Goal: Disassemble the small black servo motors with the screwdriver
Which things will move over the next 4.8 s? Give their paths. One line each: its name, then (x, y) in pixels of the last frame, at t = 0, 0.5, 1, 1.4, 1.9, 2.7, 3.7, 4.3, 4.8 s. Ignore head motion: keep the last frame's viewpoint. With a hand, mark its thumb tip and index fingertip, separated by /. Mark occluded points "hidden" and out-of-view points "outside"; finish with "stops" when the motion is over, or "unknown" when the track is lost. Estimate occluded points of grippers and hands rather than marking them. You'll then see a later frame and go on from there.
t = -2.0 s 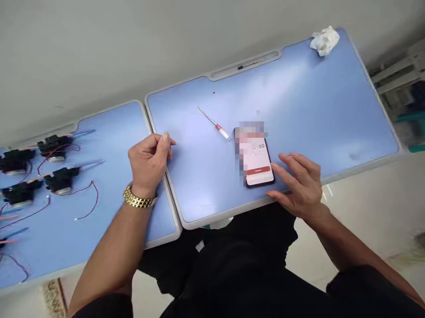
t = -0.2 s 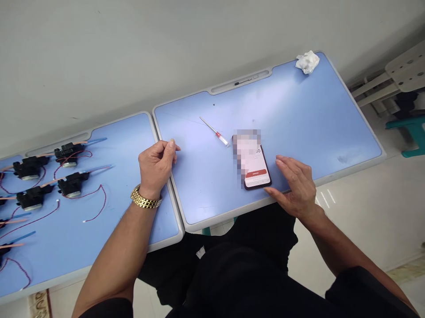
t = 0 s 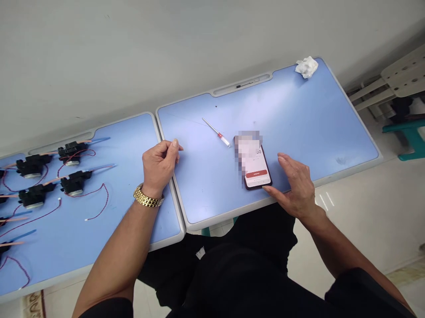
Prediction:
smartphone: (253, 162) (253, 162) (253, 163) (252, 163) (252, 163) (281, 133) (305, 98) (310, 108) (310, 108)
left hand: (180, 140)/(181, 154) (182, 140)/(183, 154) (182, 140)/(183, 154) (183, 140)/(183, 155) (183, 140)/(183, 155) (181, 138)/(185, 151) (173, 154)/(178, 161) (150, 224)/(159, 222) (68, 187)/(82, 184)
right hand: (262, 184)/(282, 159) (245, 190)/(275, 158) (244, 187)/(273, 158) (244, 188)/(273, 157) (244, 187)/(273, 157) (279, 149)/(316, 117) (297, 115)/(331, 90) (262, 163)/(256, 152) (260, 159)/(257, 145)

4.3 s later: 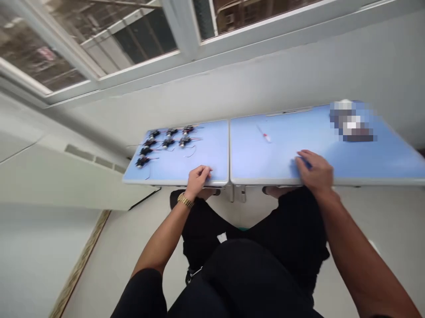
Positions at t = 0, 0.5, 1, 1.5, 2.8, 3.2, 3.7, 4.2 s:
small red and clear screwdriver: (264, 134) (264, 134) (265, 135) (269, 127) (255, 113) (255, 117) stops
small black servo motor with wires: (185, 141) (185, 141) (185, 142) hidden (235, 135) stops
left hand: (209, 168)/(210, 174) (179, 142)/(182, 144) (184, 142)/(182, 142) unknown
right hand: (294, 159)/(292, 154) (295, 159)/(294, 151) (265, 140)/(268, 141) (269, 131)/(272, 136) (260, 111)/(263, 118) (258, 117)/(261, 123) (258, 120)/(259, 125) (258, 120)/(259, 125)

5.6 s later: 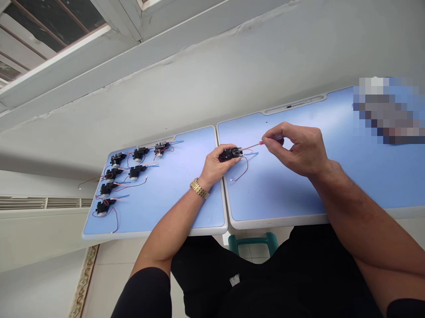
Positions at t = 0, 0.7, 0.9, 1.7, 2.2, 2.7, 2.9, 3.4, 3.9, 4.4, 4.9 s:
right hand: (266, 140)/(264, 148) (259, 136)/(260, 145) (261, 137)/(255, 144) (256, 140)/(258, 143) (259, 140)/(259, 140) (261, 141)/(260, 137) (258, 138)/(262, 138) (265, 140)/(262, 140) stops

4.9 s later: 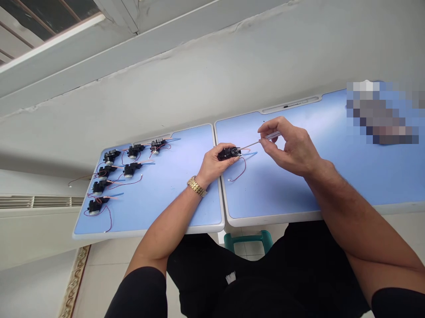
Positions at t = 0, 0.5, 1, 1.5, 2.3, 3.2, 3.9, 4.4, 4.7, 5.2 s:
small red and clear screwdriver: (259, 141) (258, 143) (259, 142) (258, 133) (251, 151) (257, 140) (242, 131) (256, 131) (246, 143) (251, 140)
right hand: (261, 141)/(259, 136) (259, 141)/(260, 137) (260, 140)/(260, 136) (259, 134)/(257, 134) (241, 155)/(244, 155) (257, 143)/(257, 146) (242, 135)/(241, 138) (251, 135)/(250, 139) (242, 148)/(243, 149) (246, 146)/(243, 145)

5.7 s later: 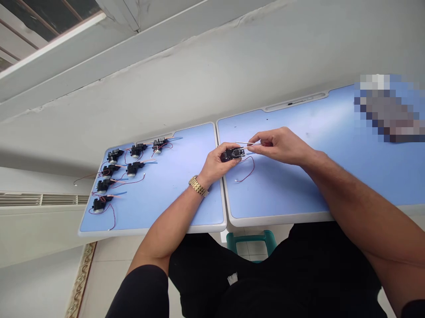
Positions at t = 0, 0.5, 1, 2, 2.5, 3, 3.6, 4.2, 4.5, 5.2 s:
small red and clear screwdriver: (254, 144) (256, 138) (254, 150) (252, 153) (251, 153) (252, 150) (255, 148) (266, 145) (267, 146) (260, 148)
right hand: (249, 147)/(249, 149) (255, 143)/(255, 145) (246, 157)/(251, 160) (245, 163)/(264, 160) (239, 162)/(260, 163) (238, 160)/(256, 165) (239, 156)/(255, 158) (254, 147)/(257, 153) (256, 147)/(260, 155) (251, 150)/(255, 157)

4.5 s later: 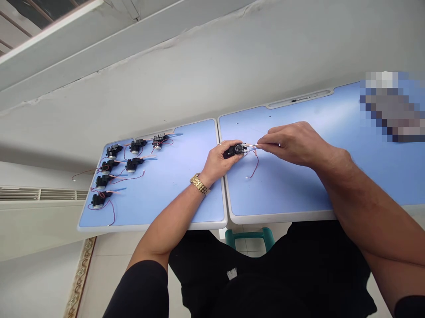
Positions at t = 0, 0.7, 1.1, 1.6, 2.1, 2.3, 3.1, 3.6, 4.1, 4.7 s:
small red and clear screwdriver: (269, 144) (262, 145) (260, 145) (256, 149) (253, 149) (252, 148) (261, 139) (251, 148) (251, 159) (256, 152)
right hand: (259, 145)/(262, 153) (253, 148)/(256, 155) (253, 148)/(256, 155) (255, 149)/(260, 156) (249, 151)/(254, 159) (248, 151)/(253, 158) (257, 143)/(255, 148) (247, 149)/(242, 147) (247, 156)/(246, 155) (252, 152)/(249, 149)

